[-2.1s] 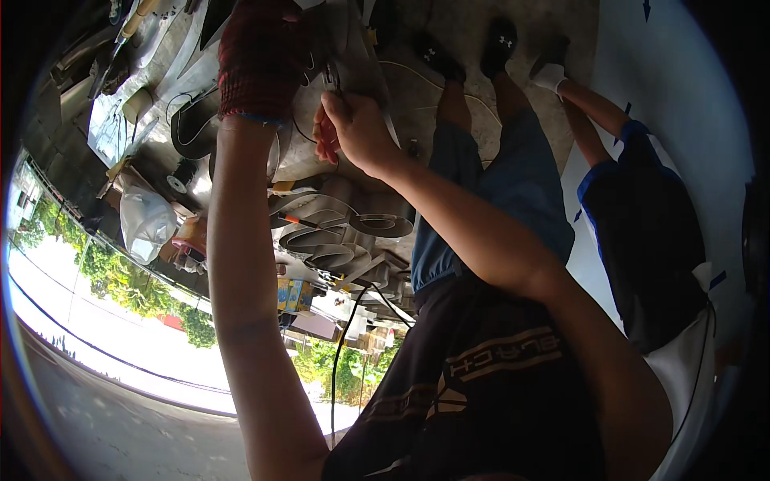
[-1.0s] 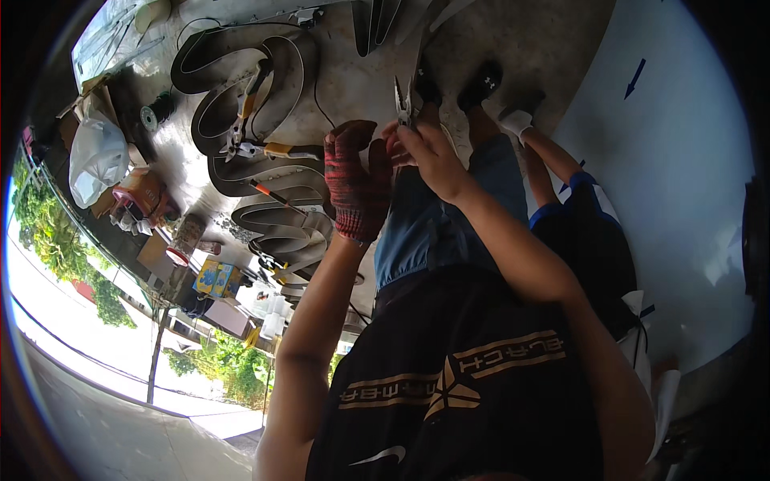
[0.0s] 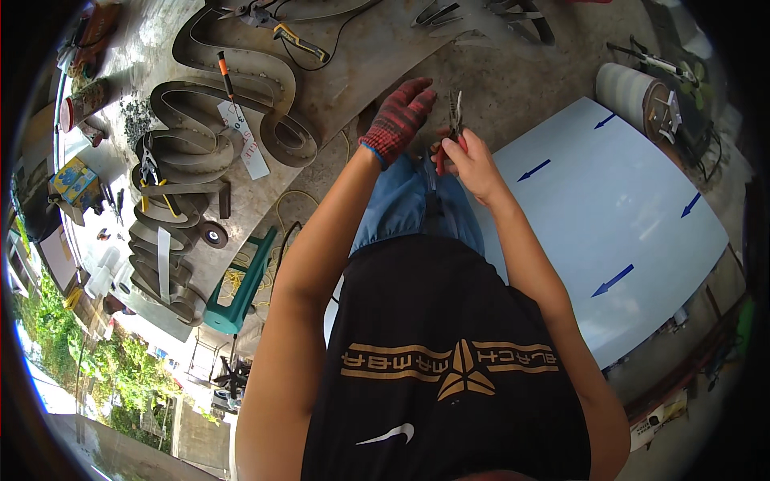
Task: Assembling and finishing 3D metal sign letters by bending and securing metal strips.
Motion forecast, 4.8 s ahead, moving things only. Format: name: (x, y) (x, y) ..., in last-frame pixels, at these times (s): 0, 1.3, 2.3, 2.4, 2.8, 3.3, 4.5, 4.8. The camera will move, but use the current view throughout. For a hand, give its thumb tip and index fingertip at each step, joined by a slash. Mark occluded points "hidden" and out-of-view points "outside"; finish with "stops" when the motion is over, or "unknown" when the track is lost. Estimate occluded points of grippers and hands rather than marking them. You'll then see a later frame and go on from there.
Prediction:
red-handled pliers: (454, 135) (369, 64) stops
left hand: (427, 93)/(426, 79) (423, 55)/(406, 25) (425, 37)/(427, 18) (424, 38)/(426, 19) (418, 49)/(402, 37) (412, 41)/(408, 33) (418, 41)/(407, 31) (436, 41)/(422, 47)
right hand: (449, 137)/(441, 136) (462, 38)/(461, 17) (461, 40)/(460, 35) (463, 38)/(461, 31) (466, 29)/(458, 24) (452, 28)/(445, 20) (456, 26)/(448, 22) (459, 28)/(452, 24)

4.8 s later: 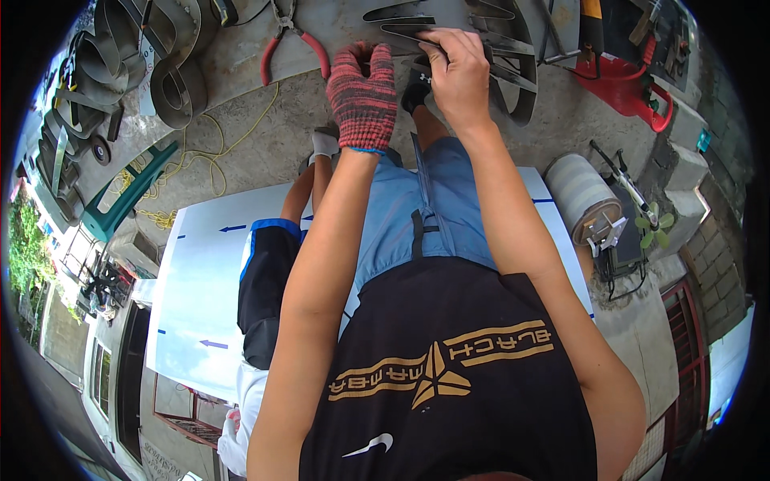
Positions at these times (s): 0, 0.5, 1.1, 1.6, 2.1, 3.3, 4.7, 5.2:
left hand: (386, 46)/(370, 43) (420, 41)/(402, 39) (409, 42)/(376, 31) (410, 39)/(372, 36) (415, 25)/(418, 50) (412, 39)/(408, 45) (408, 35)/(405, 40) (405, 35)/(402, 39)
right hand: (429, 44)/(424, 35) (436, 49)/(424, 40) (432, 46)/(423, 36) (437, 43)/(427, 36) (447, 37)/(437, 29) (439, 67)/(433, 37) (520, 109)/(509, 95) (525, 109)/(514, 93)

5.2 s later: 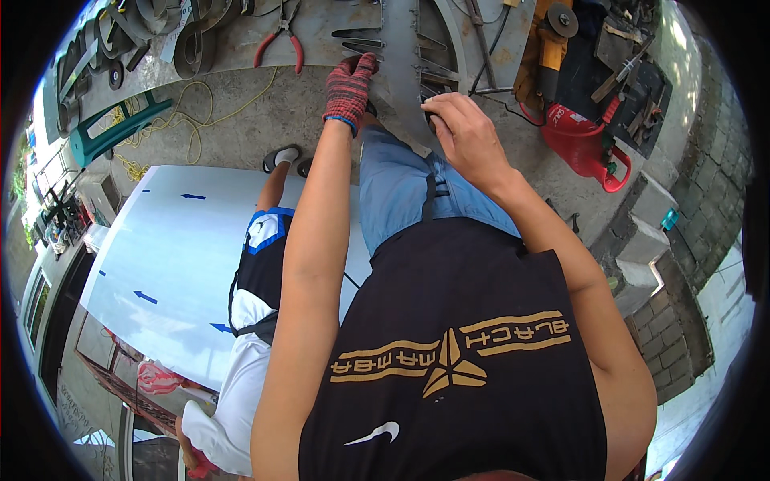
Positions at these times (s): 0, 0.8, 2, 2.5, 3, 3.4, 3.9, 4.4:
red-handled pliers: (283, 35) (283, 35) (283, 35) (283, 35) (285, 46) (356, 130) (317, 102) (305, 57)
left hand: (371, 56)/(370, 59) (349, 57)/(338, 44) (367, 55)/(351, 45) (296, 38)/(270, 23) (274, 48)/(268, 40) (340, 107)/(341, 92) (316, 36)/(341, 33) (384, 43)/(392, 64)
right hand: (439, 122)/(430, 107) (382, 68)/(379, 54) (393, 55)/(398, 35) (367, 115)/(370, 89) (348, 147)/(356, 131) (360, 131)/(324, 114) (336, 98)/(317, 81) (323, 63)/(309, 33)

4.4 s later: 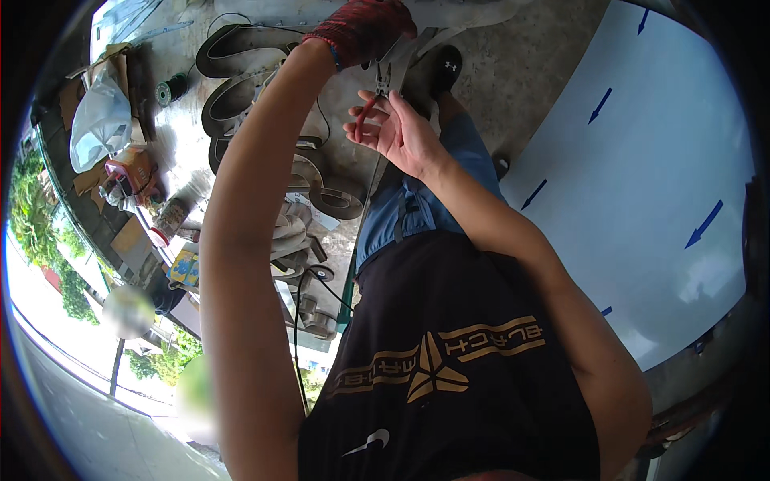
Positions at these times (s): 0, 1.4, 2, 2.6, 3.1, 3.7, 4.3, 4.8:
red-handled pliers: (375, 102) (370, 87) (371, 88) (373, 89) (373, 89) (371, 99) (369, 95) (363, 93)
left hand: (387, 31)/(414, 26) (407, 29)/(410, 26) (421, 35)/(400, 25) (380, 35)/(378, 29) (365, 35)/(360, 32) (365, 30)/(359, 28) (370, 29)/(366, 27) (369, 31)/(366, 30)
right hand: (397, 89)/(360, 96) (391, 88)/(366, 92) (391, 89)/(364, 94) (384, 88)/(351, 88) (377, 86)/(349, 90) (380, 97)/(345, 97) (381, 91)/(349, 90) (373, 89)/(346, 91)

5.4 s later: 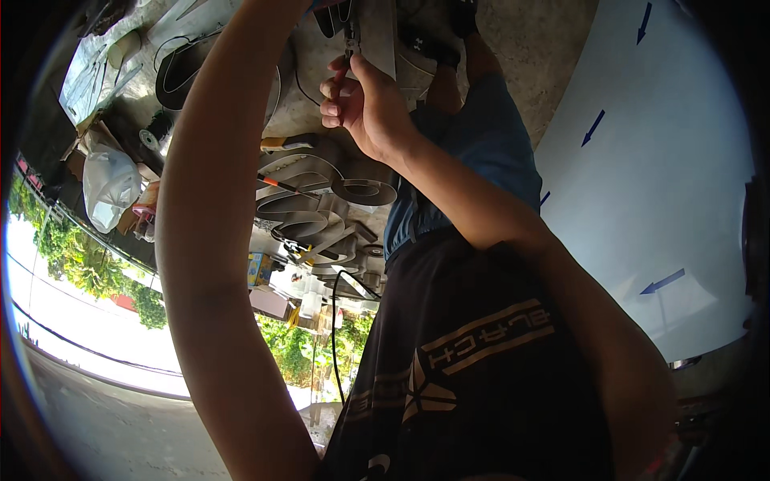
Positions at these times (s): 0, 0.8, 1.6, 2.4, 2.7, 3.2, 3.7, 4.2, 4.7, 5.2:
red-handled pliers: (346, 66) (343, 68) (446, 48) (364, 57) (360, 76) stops
left hand: outside outside (432, 60)/(424, 43) (340, 54)/(309, 71) (349, 40)/(312, 50) (351, 9)/(313, 7) (357, 4)/(312, 7) (435, 25)/(420, 31) (418, 9)/(422, 5) (439, 4)/outside
right hand: (357, 56)/(334, 72) (358, 58)/(330, 75) (458, 81)/(441, 28) outside outside outside outside outside unknown

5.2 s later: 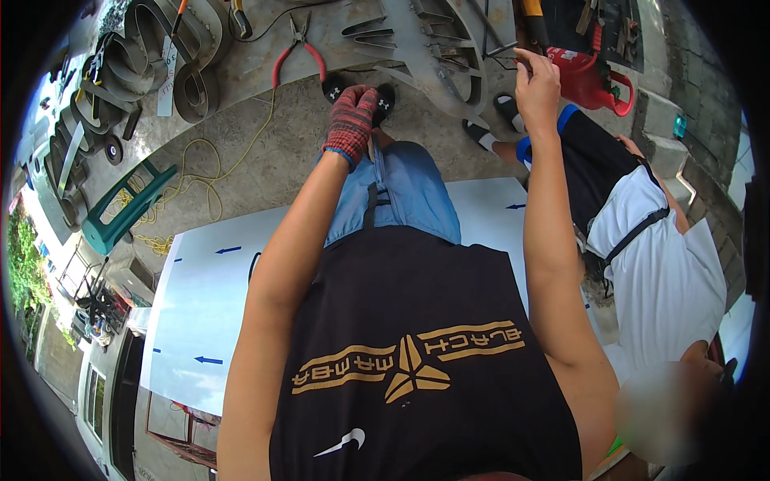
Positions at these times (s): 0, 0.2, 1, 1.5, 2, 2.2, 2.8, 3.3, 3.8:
T-handle metal bending tool: (490, 26) (490, 26) outside (519, 59) (411, 77) (383, 47) (353, 48) (348, 51) (341, 54)
left hand: (372, 91)/(373, 90) (361, 98)/(364, 98) (418, 94)/(394, 79) (459, 62)/(463, 43) (428, 50)/(399, 35) (413, 52)/(379, 56) (405, 37)/(376, 45) stops
right hand: (522, 64)/(517, 50) (512, 60)/(501, 43) (554, 31)/(553, 15) (568, 73)/(554, 27) (509, 55)/(471, 43) (448, 15)/(430, 4) (392, 14)/outside (382, 8)/(396, 5) (372, 9)/(388, 8)

